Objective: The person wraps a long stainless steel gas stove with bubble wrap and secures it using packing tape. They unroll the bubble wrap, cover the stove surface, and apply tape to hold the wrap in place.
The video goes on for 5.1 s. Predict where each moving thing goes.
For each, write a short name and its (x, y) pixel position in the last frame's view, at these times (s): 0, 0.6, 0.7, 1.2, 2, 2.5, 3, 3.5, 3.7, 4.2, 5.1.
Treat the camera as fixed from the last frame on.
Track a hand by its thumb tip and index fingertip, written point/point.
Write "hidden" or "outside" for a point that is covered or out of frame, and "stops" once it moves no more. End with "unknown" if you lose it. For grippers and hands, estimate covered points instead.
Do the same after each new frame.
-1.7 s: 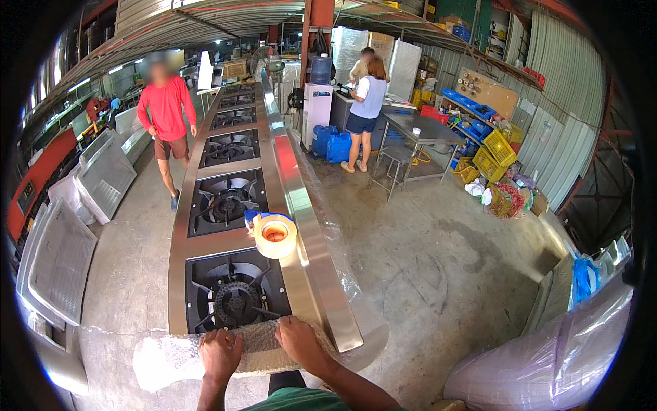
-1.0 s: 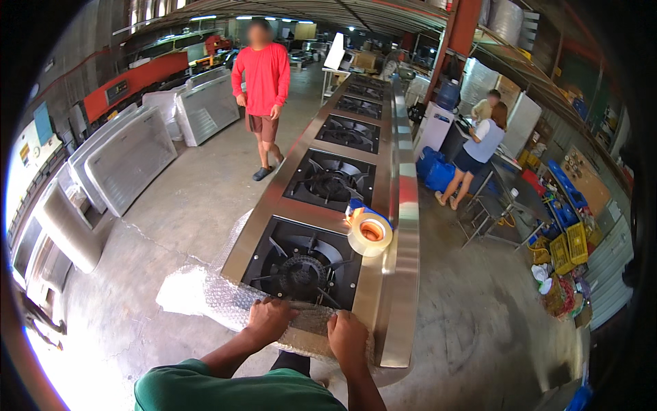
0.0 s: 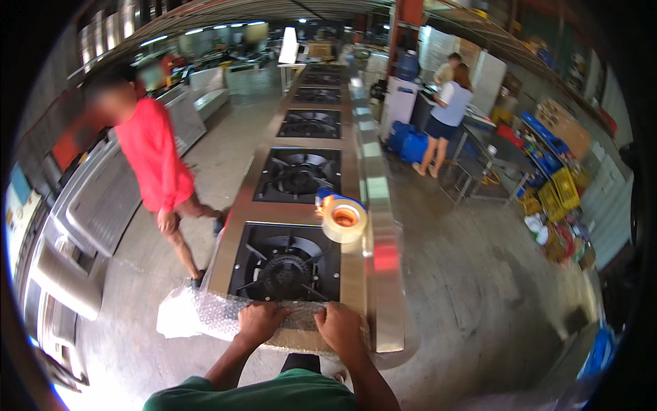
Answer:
clear bubble wrap sheet: (262, 322) (270, 324) (270, 323) (275, 324) (268, 325) stops
right hand: (320, 309)/(329, 314) (305, 313)/(326, 315) stops

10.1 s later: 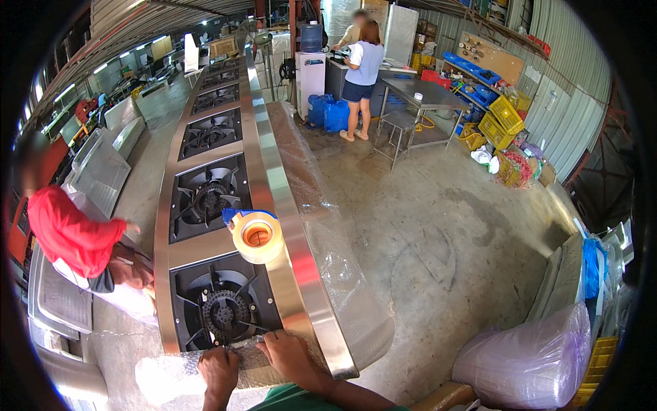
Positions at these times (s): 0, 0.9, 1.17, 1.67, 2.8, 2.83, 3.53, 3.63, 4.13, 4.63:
left hand: (230, 354)/(226, 360) (237, 352)/(226, 360) (232, 354)/(226, 361) (230, 354)/(227, 360) (229, 356)/(226, 361) (229, 356)/(226, 361) (182, 365)/(180, 362) (180, 386)/(181, 384) (239, 356)/(229, 367) (233, 353)/(227, 365)

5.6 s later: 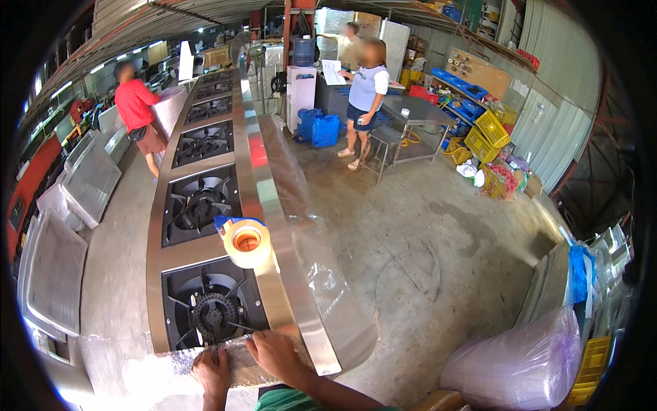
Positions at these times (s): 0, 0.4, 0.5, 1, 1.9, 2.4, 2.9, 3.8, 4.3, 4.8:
orange and blue tape dispenser: (244, 240) (244, 240) (244, 240) (244, 240) (244, 240) (244, 240) (244, 240) (244, 240) (251, 233) (231, 207)
left hand: (221, 350)/(217, 363) (227, 343)/(223, 356) (227, 347)/(223, 356) (177, 354)/(159, 339) (162, 342)/(153, 340) stops
right hand: (245, 341)/(258, 343) (255, 377)/(255, 356) (261, 360)/(261, 343) (268, 318)/(275, 319) (276, 379)/(280, 363) (282, 327)/(293, 320) (251, 340)/(267, 312) (249, 248)/(287, 270) (242, 263)/(253, 240) (228, 219)/(236, 218)

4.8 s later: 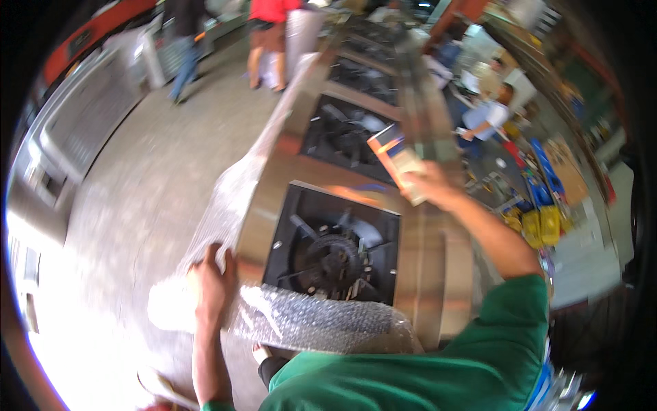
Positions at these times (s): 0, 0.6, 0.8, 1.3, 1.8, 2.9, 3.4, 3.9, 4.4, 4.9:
orange and blue tape dispenser: (400, 164) (337, 308) (328, 293) (259, 287) (291, 325) (347, 344) (359, 293) (351, 321) (333, 348) (338, 359)
clear bubble wrap sheet: (289, 319) (275, 314) (272, 313) (266, 355) (266, 355) (277, 312) (280, 313) (246, 348) (251, 344) (272, 331)
left hand: (230, 255)/(221, 250) (233, 237)/(223, 234) (234, 245)/(222, 245) (300, 317)/(266, 279) (280, 368)/(275, 310) (276, 269)/(246, 269) (283, 271)/(256, 264) (286, 360)/(272, 355) (290, 355)/(267, 341) (297, 308)/(294, 285)
right hand: (401, 176)/(398, 176) (376, 350)/(357, 313) (380, 300)/(344, 293) (305, 330)/(284, 297) (301, 270)/(291, 291) (366, 357)/(367, 317) (380, 309)/(374, 267) (373, 322)/(371, 317) (352, 343)/(348, 344) (366, 362)/(361, 356)

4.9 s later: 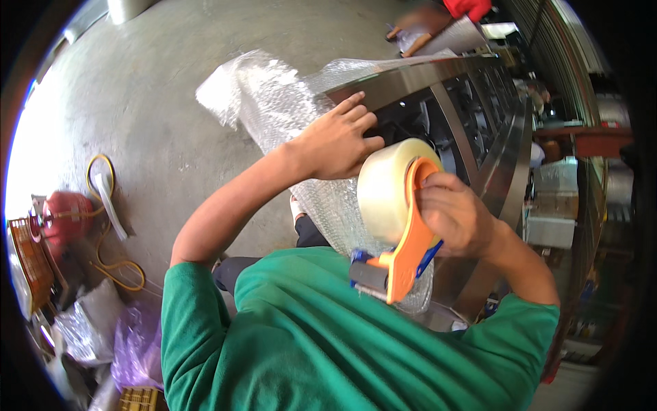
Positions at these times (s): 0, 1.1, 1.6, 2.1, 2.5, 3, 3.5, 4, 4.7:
orange and blue tape dispenser: (398, 211) (409, 237) (407, 235) (404, 234) (397, 234) (372, 222) (358, 223) (415, 214) (400, 204)
clear bubble wrap sheet: (313, 164) (343, 154) stops
left hand: (361, 160)/(374, 142) (379, 221)/(375, 211) (381, 252)/(379, 227) (375, 240)/(379, 235) (373, 257)/(370, 246) (325, 207)/(316, 209) (284, 217)/(280, 220) (314, 211)/(311, 216) (323, 223)/(303, 197)
right hand: (412, 240)/(426, 219) (419, 276)/(426, 240) (419, 270)/(423, 236) (416, 273)/(427, 240) (414, 277)/(421, 240) (382, 269)/(377, 219) (368, 254)/(358, 211) (421, 234)/(436, 212) (394, 219)/(401, 198)

